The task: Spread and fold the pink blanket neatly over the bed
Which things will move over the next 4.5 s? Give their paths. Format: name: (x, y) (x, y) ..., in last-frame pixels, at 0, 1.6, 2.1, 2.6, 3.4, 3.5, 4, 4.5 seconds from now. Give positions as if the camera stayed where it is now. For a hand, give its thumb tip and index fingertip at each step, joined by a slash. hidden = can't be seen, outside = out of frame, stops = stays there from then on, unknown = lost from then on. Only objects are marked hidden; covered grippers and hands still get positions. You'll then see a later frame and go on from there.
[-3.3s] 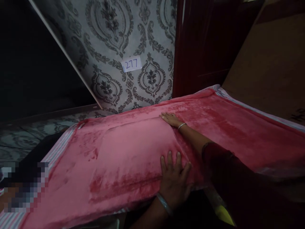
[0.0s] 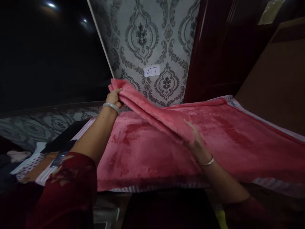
small folded pink blanket: (153, 114) (149, 140) stops
left hand: (122, 87)/(119, 84) (123, 135)/(122, 134) unknown
right hand: (182, 119)/(172, 120) (176, 130)/(175, 126) (174, 119)/(176, 120) (173, 119)/(174, 119) (152, 137)/(145, 131) (153, 131)/(148, 125) (154, 126)/(152, 120) (163, 121)/(161, 113)

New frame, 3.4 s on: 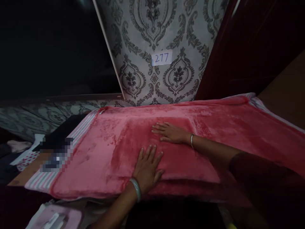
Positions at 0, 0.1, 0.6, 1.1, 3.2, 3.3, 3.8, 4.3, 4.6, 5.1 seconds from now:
left hand: (162, 169)/(163, 152) (161, 169)/(163, 153) (161, 168)/(163, 152) (162, 153)/(164, 141) (125, 122)/(121, 117) (125, 122)/(121, 117) (171, 151)/(168, 137) (122, 149)/(118, 140) (132, 136)/(130, 126) (148, 124)/(145, 118)
right hand: (159, 140)/(151, 132) (159, 132)/(154, 125) (160, 126)/(158, 119) (174, 122)/(171, 112) (168, 121)/(167, 121) (168, 121)/(167, 121) (169, 135)/(166, 127) (168, 134)/(166, 127) (167, 134)/(165, 126) (159, 122)/(161, 117)

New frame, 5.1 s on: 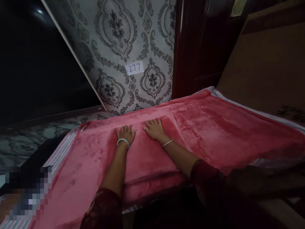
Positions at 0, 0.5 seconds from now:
right hand: (144, 126)/(145, 121) (163, 118)/(165, 119)

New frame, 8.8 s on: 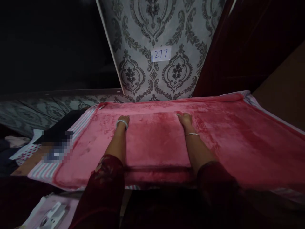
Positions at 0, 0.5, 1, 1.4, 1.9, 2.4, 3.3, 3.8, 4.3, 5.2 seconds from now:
right hand: (178, 114)/(178, 116) (181, 114)/(181, 117) (183, 118)/(186, 113) (200, 146)/(195, 142) (206, 153)/(204, 148) (206, 144)/(199, 138) (182, 115)/(182, 107) (189, 120)/(192, 113) (196, 142)/(198, 130) (165, 147)/(163, 135)

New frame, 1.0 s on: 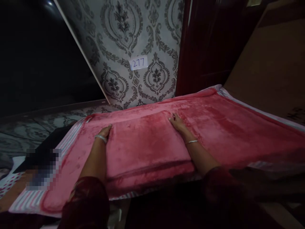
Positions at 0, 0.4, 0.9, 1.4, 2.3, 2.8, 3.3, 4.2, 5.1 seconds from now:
left hand: (115, 124)/(115, 128) (107, 156)/(106, 156) (108, 165)/(103, 160) (101, 157)/(102, 153) (117, 125)/(113, 120) (113, 130)/(111, 125) (114, 153)/(108, 141) (147, 156)/(144, 142) (152, 170)/(151, 153)
right hand: (169, 119)/(171, 114) (186, 142)/(182, 138) (190, 147)/(189, 143) (189, 138)/(184, 134) (168, 116)/(167, 109) (174, 120)/(176, 112) (182, 138)/(183, 127) (155, 149)/(152, 137) (134, 139)/(129, 132)

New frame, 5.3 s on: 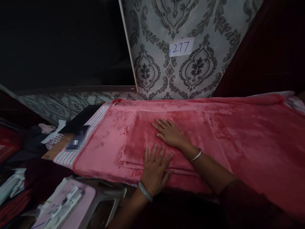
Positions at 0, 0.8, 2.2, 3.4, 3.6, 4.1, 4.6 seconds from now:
left hand: (169, 170)/(173, 154) (169, 141)/(170, 129) (169, 117)/(165, 110) (155, 116)/(153, 112) stops
right hand: (156, 134)/(152, 124) (172, 125)/(165, 119) (172, 115)/(171, 109) (172, 117)/(172, 112) (184, 115)/(185, 112) (195, 115)/(198, 109) (153, 119)/(155, 115)

